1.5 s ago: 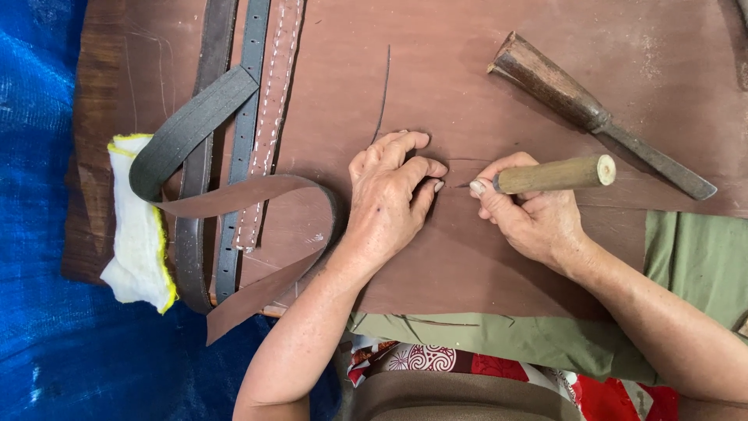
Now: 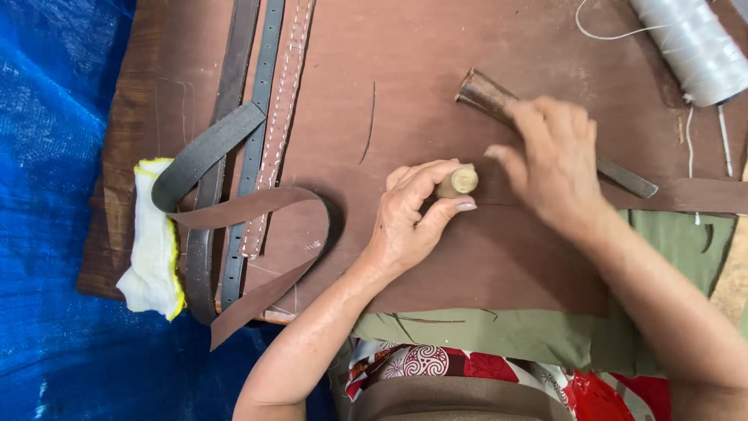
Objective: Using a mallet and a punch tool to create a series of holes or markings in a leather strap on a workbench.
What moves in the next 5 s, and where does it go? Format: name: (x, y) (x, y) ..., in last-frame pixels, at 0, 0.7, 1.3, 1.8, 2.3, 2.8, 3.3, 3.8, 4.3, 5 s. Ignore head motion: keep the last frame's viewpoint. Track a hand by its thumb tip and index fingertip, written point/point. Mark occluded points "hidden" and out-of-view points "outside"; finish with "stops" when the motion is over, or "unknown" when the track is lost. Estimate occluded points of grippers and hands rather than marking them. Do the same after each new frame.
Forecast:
awl with light wooden handle: (456, 182) (452, 186) (443, 179) (492, 186) (541, 144) (518, 184) (512, 188) (509, 189) (504, 190) (467, 189)
chisel with dark wooden handle: (554, 136) (559, 150) stops
left hand: (470, 202)/(464, 166) (466, 203)/(460, 179) (458, 198)/(454, 173) (437, 189)/(440, 169) (427, 193)/(431, 181) (424, 192)/(431, 181) (424, 194)/(430, 182) (424, 193)/(429, 181) (423, 193)/(429, 180) (481, 202)/(478, 166)
right hand: (490, 155)/(500, 116) (548, 204)/(556, 118) (513, 152)/(519, 110) (451, 196)/(451, 190) (479, 171)/(476, 183) (461, 191)/(465, 184) (460, 195)/(463, 189) (459, 196)/(462, 188) (454, 198)/(456, 192) (464, 204)/(460, 191)

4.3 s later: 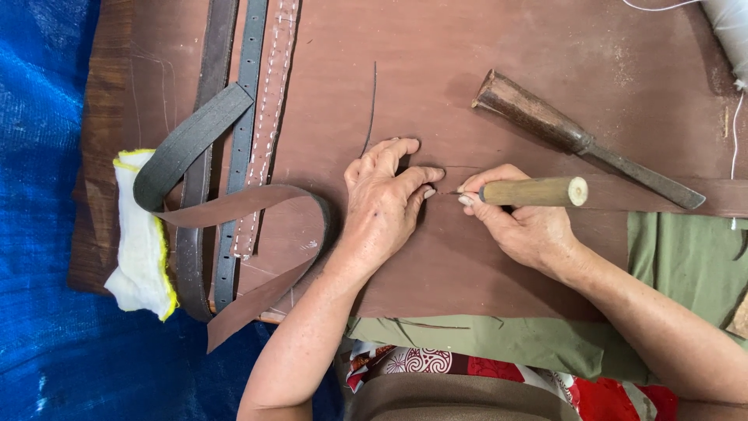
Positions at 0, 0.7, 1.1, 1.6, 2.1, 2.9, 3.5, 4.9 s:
awl with light wooden handle: (520, 192) (479, 190) (462, 180) (464, 197) (455, 181) (515, 174) (575, 143) (528, 188)
chisel with dark wooden handle: (583, 143) (583, 143) (589, 143) (606, 214) (633, 133) (602, 135) stops
left hand: (429, 191)/(436, 178) (495, 214)/(494, 173) (478, 207)/(473, 180) (484, 210)/(475, 213) (473, 205)/(467, 183) (447, 196)/(450, 171) (433, 194)/(442, 180) (432, 194)/(439, 180)
right hand: (463, 199)/(465, 192) (473, 201)/(470, 187) (541, 143)/(562, 105) (534, 229)/(541, 160) (569, 142)/(605, 67) (468, 190)/(467, 187) (503, 156)/(497, 173) (470, 192)/(473, 194)

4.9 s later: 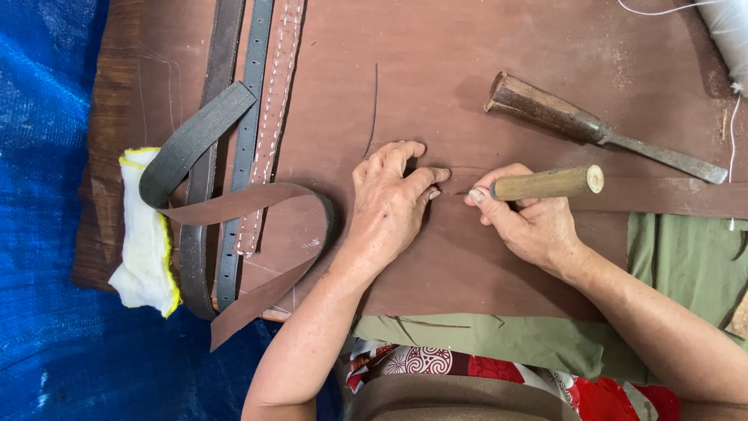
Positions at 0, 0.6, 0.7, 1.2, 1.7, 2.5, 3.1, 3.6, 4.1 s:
awl with light wooden handle: (529, 186) (526, 187) (524, 187) (503, 188) (495, 207) (479, 195) (477, 193) (476, 193) (510, 188)
chisel with dark wooden handle: (601, 132) (601, 132) (601, 132) (601, 132) (601, 132) (647, 186) (648, 132) (600, 125) (600, 125)
left hand: (434, 193)/(441, 179) (434, 192)/(441, 178) (434, 192)/(442, 178) (485, 214)/(491, 168) (496, 220)/(501, 185) (479, 213)/(484, 202) (480, 213)/(485, 189) (486, 216)/(484, 181) (428, 184)/(429, 166)
right hand: (472, 190)/(474, 193) (469, 192)/(472, 194) (468, 192)/(471, 194) (467, 198)/(470, 195) (511, 183)/(507, 170) (616, 233)/(679, 138) (593, 139)/(636, 66) (457, 219)/(492, 209) (462, 197)/(463, 190)

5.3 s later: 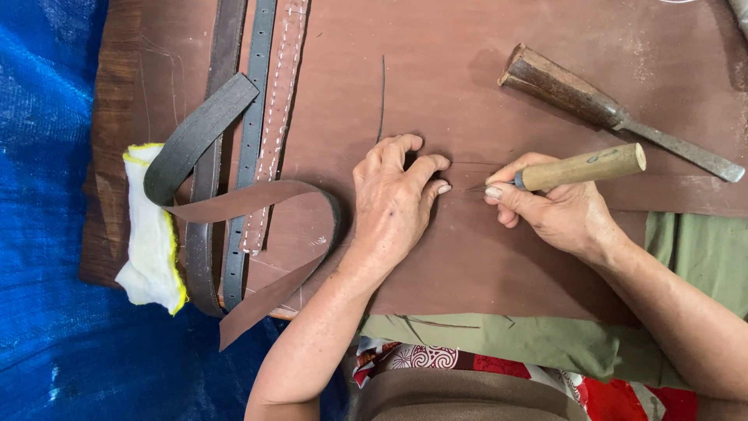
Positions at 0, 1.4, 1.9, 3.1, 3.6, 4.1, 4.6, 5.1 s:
awl with light wooden handle: (557, 173) (634, 142) (590, 160) (570, 200) (567, 203) (568, 205) (567, 209) (551, 200)
left hand: (442, 186)/(441, 168) (419, 167)/(432, 162) (387, 171)/(413, 167) (481, 256)/(477, 200) stops
right hand: (490, 188)/(491, 185) (541, 157)/(543, 156) (515, 180)/(513, 181) (500, 204)/(499, 193) (497, 204)/(497, 194) (498, 206)/(497, 195) (496, 206)/(497, 197) (489, 199)/(490, 192)

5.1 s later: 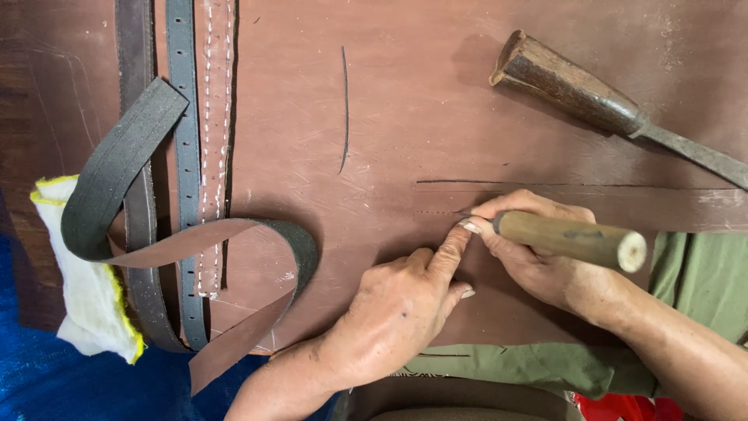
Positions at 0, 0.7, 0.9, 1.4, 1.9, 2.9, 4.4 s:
awl with light wooden handle: (547, 233) (504, 228) (488, 234) (493, 240) (479, 243) (552, 176) (554, 204)
chisel with dark wooden handle: (637, 124) (637, 124) (634, 121) outside (673, 240) (646, 148) (646, 148)
left hand: (467, 293)/(463, 226) (523, 276)/(529, 233) (503, 265)/(504, 230) (502, 274)/(504, 246) (495, 274)/(490, 249) (436, 210)/(447, 195) (432, 210)/(443, 197)
right hand: (476, 228)/(476, 220) (501, 218)/(505, 219) (559, 145)/(595, 92) (704, 288)/outside (605, 265)/(655, 183) (484, 200)/(483, 202) (490, 210)/(494, 217)

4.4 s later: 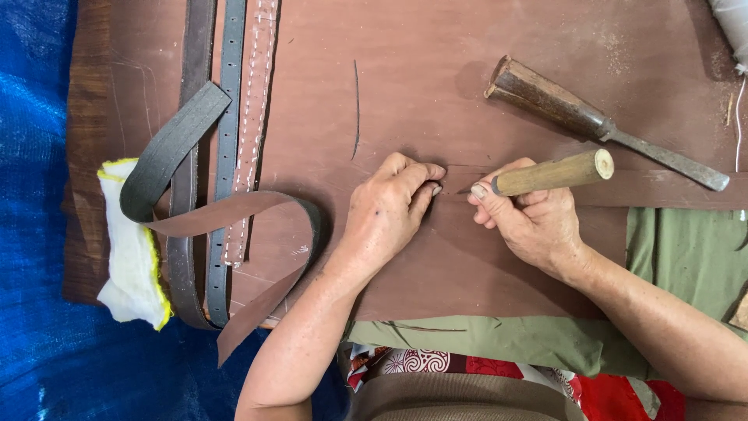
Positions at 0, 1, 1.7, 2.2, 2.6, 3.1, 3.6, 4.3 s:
awl with light wooden handle: (532, 178) (525, 178) (504, 177) (490, 196) (488, 196) (492, 207) (486, 208) (466, 181)
chisel with dark wooden handle: (603, 130) (603, 130) (603, 130) (603, 130) (628, 139) (705, 202) (621, 220) (611, 139)
left hand: (431, 189)/(440, 178) (431, 190)/(438, 178) (471, 198)/(477, 151) (501, 216)/(502, 175) (496, 217)/(498, 186) (479, 224)/(487, 213) (493, 222)/(496, 219) (482, 206)/(476, 178)
right hand: (479, 186)/(483, 193) (473, 188)/(477, 195) (459, 188)/(471, 189) (518, 167)/(521, 135) (587, 142)/(608, 83) outside/(747, 85) (556, 247)/(559, 181) (542, 147)/(549, 103)

